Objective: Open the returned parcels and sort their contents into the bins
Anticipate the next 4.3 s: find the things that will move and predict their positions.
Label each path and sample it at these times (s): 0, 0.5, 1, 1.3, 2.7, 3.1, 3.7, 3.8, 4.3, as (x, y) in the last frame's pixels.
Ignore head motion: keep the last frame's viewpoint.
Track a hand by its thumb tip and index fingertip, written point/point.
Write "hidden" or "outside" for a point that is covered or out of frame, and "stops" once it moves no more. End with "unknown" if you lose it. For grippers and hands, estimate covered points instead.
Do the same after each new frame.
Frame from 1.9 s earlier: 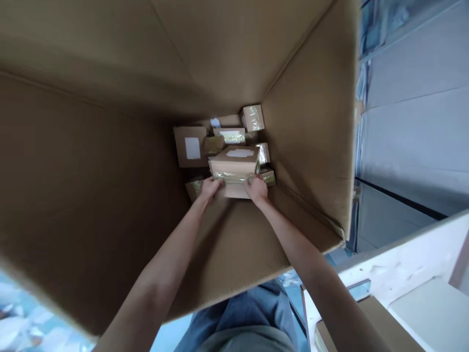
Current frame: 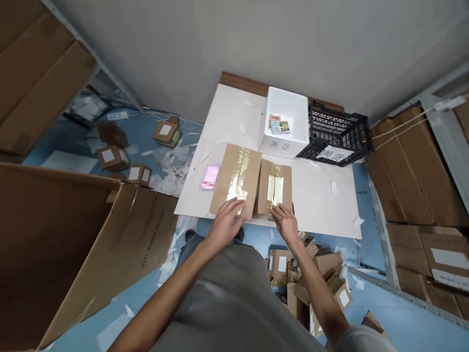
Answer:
small square parcel with white label: (105, 254) (105, 254) (105, 254) (105, 254) (105, 254) (113, 254) (94, 263) (86, 264) outside
small narrow parcel with white label: (126, 235) (126, 235) (126, 235) (126, 235) (126, 224) (122, 225) (122, 225) (122, 225) hidden
left hand: (243, 214)/(248, 203) (117, 235)/(125, 226) (49, 270)/(59, 263) (80, 262)/(85, 260) (132, 251)/(132, 252) (129, 262)/(123, 266) (103, 271)/(103, 276) (88, 275)/(91, 281) outside
right hand: (275, 216)/(266, 211) (148, 209)/(147, 203) (33, 233)/(42, 232) (79, 228)/(85, 229) (120, 222)/(123, 216) (120, 258)/(122, 257) (102, 257)/(108, 253) (94, 257)/(101, 252) outside

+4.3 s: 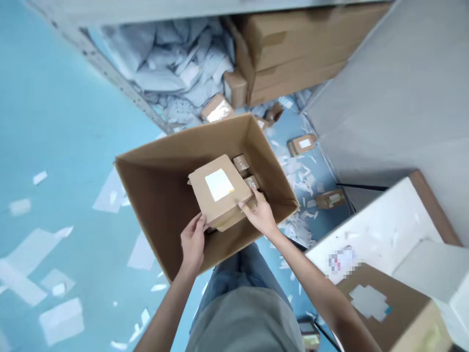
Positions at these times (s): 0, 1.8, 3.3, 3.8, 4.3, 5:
small square parcel with white label: (220, 191) outside outside outside stops
long taped cardboard parcel: (388, 313) (388, 313) (435, 338) (434, 340) outside (398, 348)
right hand: (241, 202)/(247, 186) outside outside outside outside outside

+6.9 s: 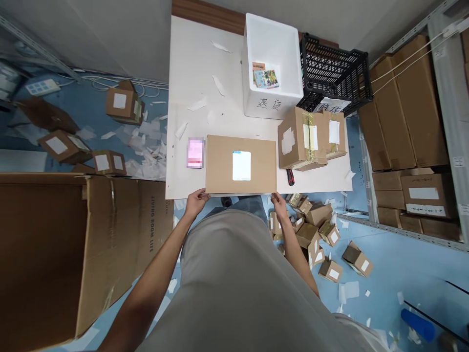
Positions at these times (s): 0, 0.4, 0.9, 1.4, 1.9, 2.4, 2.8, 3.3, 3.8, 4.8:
long taped cardboard parcel: (241, 165) (243, 161) (248, 171) (247, 170) (244, 163) (243, 165) (253, 163) (247, 165) (227, 164) (243, 167)
left hand: (211, 196)/(210, 190) (207, 177)/(204, 174) (206, 169)/(207, 169) (216, 193)/(214, 183) (214, 172)/(212, 167) (210, 184)/(211, 186) (230, 194)/(230, 191) (228, 197)/(220, 190) (195, 194)/(191, 191) (216, 190)/(212, 190)

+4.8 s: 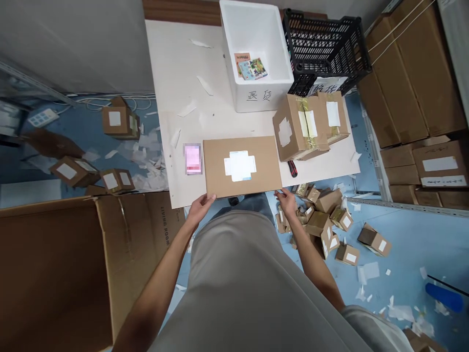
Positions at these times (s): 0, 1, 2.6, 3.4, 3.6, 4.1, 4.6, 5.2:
medium taped parcel with cross-shaped side label: (300, 127) (300, 127) (317, 123) stops
small square parcel with white label: (333, 117) (333, 117) hidden (350, 111) stops
long taped cardboard parcel: (242, 166) (236, 167) (250, 158) (235, 167) (237, 168) (256, 161) (251, 161) (250, 161)
red and black utility knife: (292, 168) (292, 168) (292, 168) (288, 163) (287, 165) (301, 148) (258, 165) (236, 166)
left hand: (217, 193)/(215, 193) (196, 173)/(192, 168) (320, 140)/(302, 137) (205, 168)/(189, 165) (205, 169)/(191, 163) (228, 176)/(217, 161) (224, 171)/(225, 160) (226, 174)/(226, 161)
right hand: (275, 188)/(274, 190) (278, 161)/(276, 162) unknown

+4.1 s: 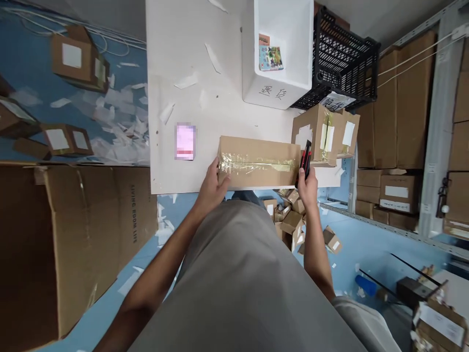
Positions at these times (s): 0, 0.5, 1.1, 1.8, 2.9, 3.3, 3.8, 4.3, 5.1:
long taped cardboard parcel: (259, 163) (255, 163) (254, 163) (258, 165) (255, 165) (241, 167) (255, 151) (271, 157) (277, 157)
red and black utility knife: (306, 161) (266, 172) (243, 167) (255, 166) (302, 169) (291, 171) (304, 161) (306, 158) (262, 172)
left hand: (230, 175)/(219, 155) (227, 170)/(229, 157) (227, 172)/(229, 158) (226, 170)/(228, 157) (236, 160)/(229, 155) (217, 157)/(208, 155) (209, 159)/(203, 157) (239, 156)/(237, 151) (251, 148)/(251, 139)
right hand: (301, 168)/(299, 172) (265, 177)/(267, 171) (244, 171)/(249, 165) (268, 166)/(264, 165) (304, 170)/(301, 168) (290, 170)/(284, 169) (304, 162)/(296, 156) (311, 164)/(306, 151) (261, 176)/(259, 159)

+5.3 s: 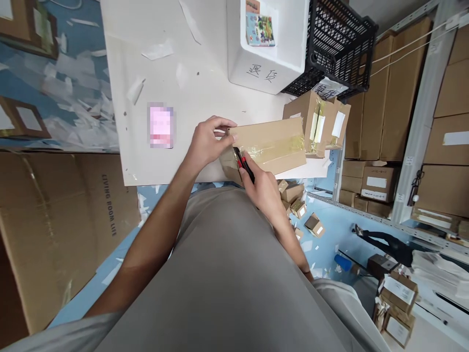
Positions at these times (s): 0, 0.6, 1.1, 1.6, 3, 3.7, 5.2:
long taped cardboard parcel: (265, 149) (266, 150) (266, 153) (270, 147) (264, 144) (261, 148) (241, 148)
red and black utility knife: (244, 165) (240, 166) (245, 191) (310, 157) (296, 146) (299, 164) (292, 151)
left hand: (235, 137)/(236, 127) (234, 138)/(236, 128) (236, 139)/(235, 135) (236, 128)/(233, 122) (293, 147)/(296, 138) (293, 149)/(295, 140) (190, 148)/(186, 144)
right hand: (243, 170)/(242, 151) (241, 174)/(244, 155) (248, 205)/(246, 184) (307, 159)/(304, 160) (298, 152)/(295, 139) (303, 170)/(301, 160) (291, 152)/(285, 152)

